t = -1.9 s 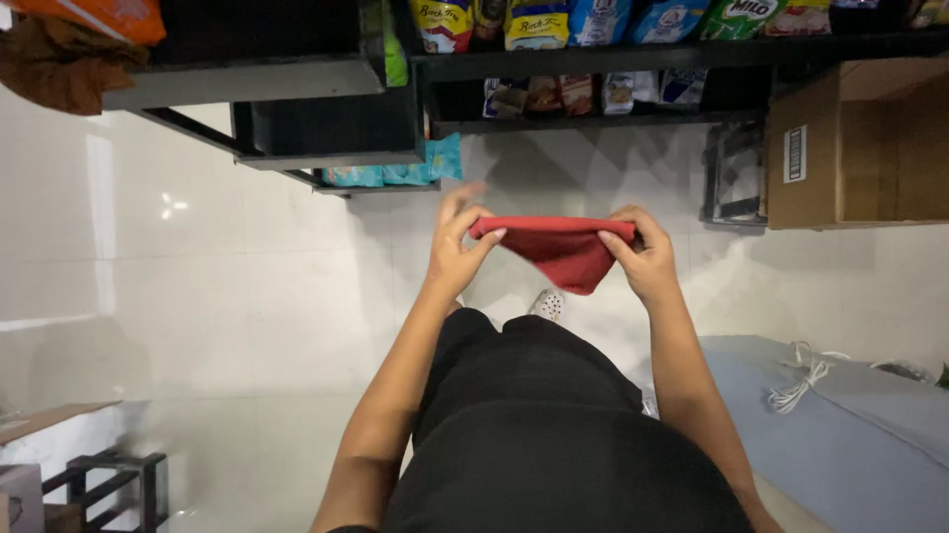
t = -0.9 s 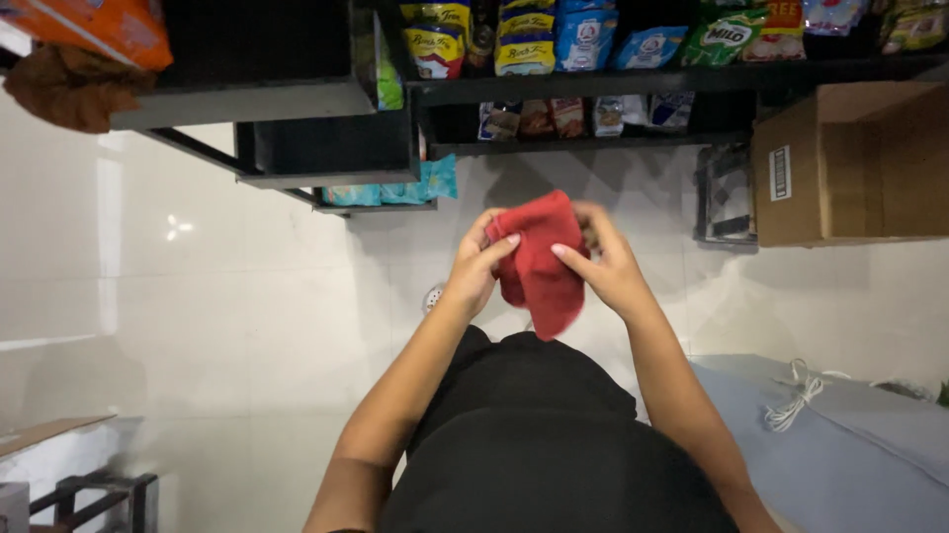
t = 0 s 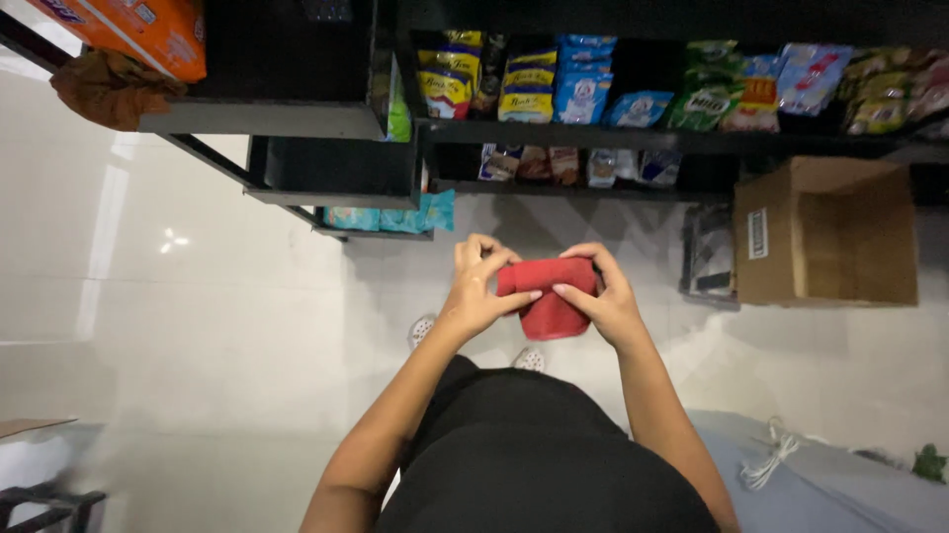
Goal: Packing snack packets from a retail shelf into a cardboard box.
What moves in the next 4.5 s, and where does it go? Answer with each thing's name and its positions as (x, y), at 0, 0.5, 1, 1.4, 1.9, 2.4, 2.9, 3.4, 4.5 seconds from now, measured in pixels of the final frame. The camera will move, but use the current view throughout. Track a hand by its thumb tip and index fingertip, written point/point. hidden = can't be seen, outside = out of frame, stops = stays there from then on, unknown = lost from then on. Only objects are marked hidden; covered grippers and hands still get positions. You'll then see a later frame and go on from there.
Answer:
red cloth: (549, 293) (541, 263) (427, 165) (277, 89) (255, 85) (281, 48) (273, 20) stops
left hand: (531, 297)/(515, 264) (515, 251)/(504, 240) (442, 183)/(388, 149) (337, 131)/(295, 96) (326, 123)/(307, 89) (358, 108)/(323, 76) (462, 32)/(444, 4) outside outside
right hand: (559, 290)/(566, 256) (549, 249)/(572, 217) (483, 174)/(498, 147) (373, 110)/(374, 75) (345, 121)/(322, 89) (378, 104)/(355, 75) (521, 28)/outside outside outside

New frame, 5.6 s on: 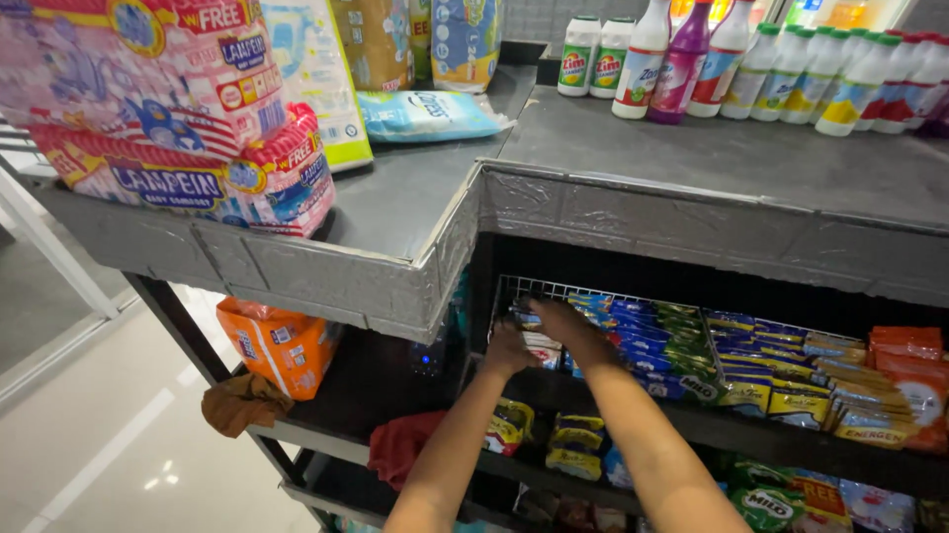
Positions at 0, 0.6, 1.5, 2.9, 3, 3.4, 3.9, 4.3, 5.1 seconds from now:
bunch of white and red sachets: (541, 348) (542, 342) (597, 324) outside outside outside outside outside outside
bunch of brown and blue sachets: (526, 314) (534, 301) (714, 375) outside outside outside outside outside outside
left hand: (540, 365)/(515, 320) (538, 358)/(522, 329) (566, 340)/(588, 306) outside outside outside outside outside outside
right hand: (532, 328)/(526, 302) (536, 315)/(539, 293) (716, 391)/(733, 388) outside outside outside outside outside outside

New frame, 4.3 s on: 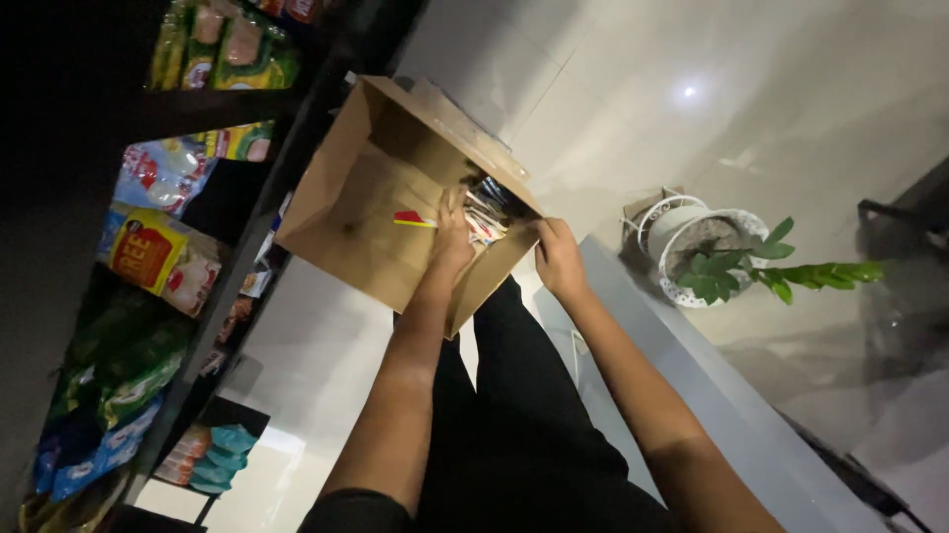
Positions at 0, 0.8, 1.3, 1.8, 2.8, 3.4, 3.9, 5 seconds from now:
bunch of white and red sachets: (482, 224) (517, 199) stops
left hand: (465, 231)/(463, 186) (401, 365)/(398, 354) outside outside outside outside outside outside
right hand: (538, 243)/(531, 223) (435, 327)/(431, 316) outside outside outside outside outside outside

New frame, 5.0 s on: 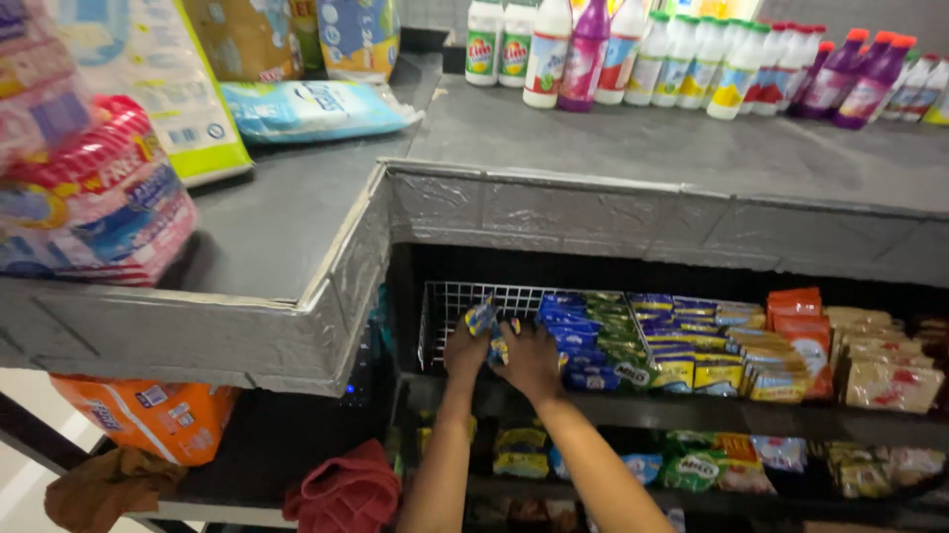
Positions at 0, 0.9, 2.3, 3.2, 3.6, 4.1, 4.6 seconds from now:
small bunch of light blue sachets: (480, 320) (452, 337) outside outside outside stops
large bunch of light blue sachets: (503, 346) (508, 335) outside outside outside outside outside
left hand: (491, 329)/(469, 315) (450, 335)/(427, 325) outside outside outside outside outside
right hand: (496, 361)/(506, 322) (508, 348)/(500, 313) outside outside outside outside outside

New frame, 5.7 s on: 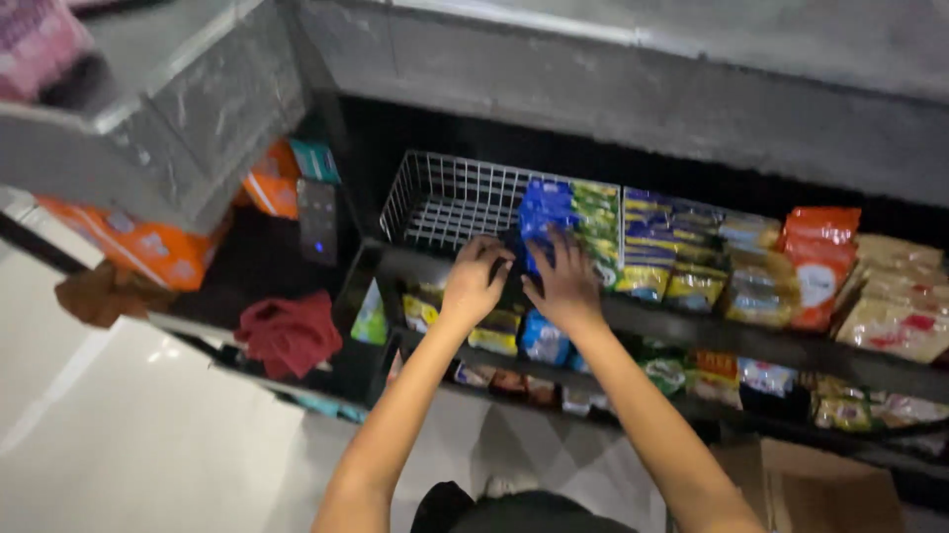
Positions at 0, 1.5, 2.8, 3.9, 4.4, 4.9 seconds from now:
bunch of dark blue and white sachets: (547, 204) (564, 213) (488, 215) (674, 360) (862, 518) outside
bunch of dark blue sachets: (541, 249) (532, 243) (532, 241) (739, 453) outside outside
left hand: (507, 264)/(508, 255) (550, 221)/(561, 201) (474, 206)/(473, 198) (654, 353)/(653, 342) (833, 493)/(837, 487) (896, 523)/(900, 517)
right hand: (525, 283)/(533, 242) (522, 252)/(545, 225) (520, 248)/(535, 224) (763, 452)/(782, 459) outside outside

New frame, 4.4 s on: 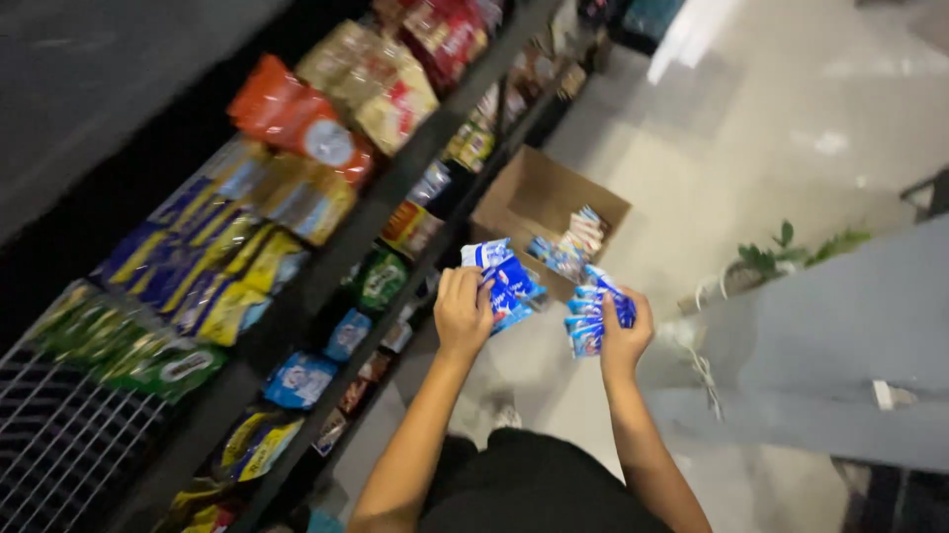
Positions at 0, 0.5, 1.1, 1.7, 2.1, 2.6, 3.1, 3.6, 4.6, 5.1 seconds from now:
bunch of dark blue and white sachets: (503, 283) (552, 209) (552, 206) (536, 219) (537, 223) (537, 223) (537, 223) (537, 223) hidden hidden
bunch of dark blue sachets: (598, 311) (627, 276) (612, 229) (592, 197) (552, 202) (552, 202) (552, 202) (552, 202) hidden hidden
bunch of green Milo sachets: (126, 343) (126, 343) (126, 343) (126, 343) (126, 343) (126, 343) (126, 343) (126, 343) (172, 333) (181, 325)
left hand: (487, 282)/(481, 280) (542, 213)/(539, 209) (547, 227)/(549, 213) (533, 256)/(532, 250) (545, 270)/(536, 263) (540, 261)/(530, 252) (455, 323)/(435, 315) (315, 391)/(284, 392) (227, 353)/(145, 353) (233, 335)/(159, 331)
right hand: (608, 295)/(618, 291) (641, 260)/(649, 260) (621, 213)/(627, 215) (595, 179)/(600, 179) (562, 238)/(559, 231) (553, 244)/(554, 249) (453, 288)/(447, 292) (340, 331)/(317, 324) (102, 327)/(98, 298) (126, 331)/(112, 307)

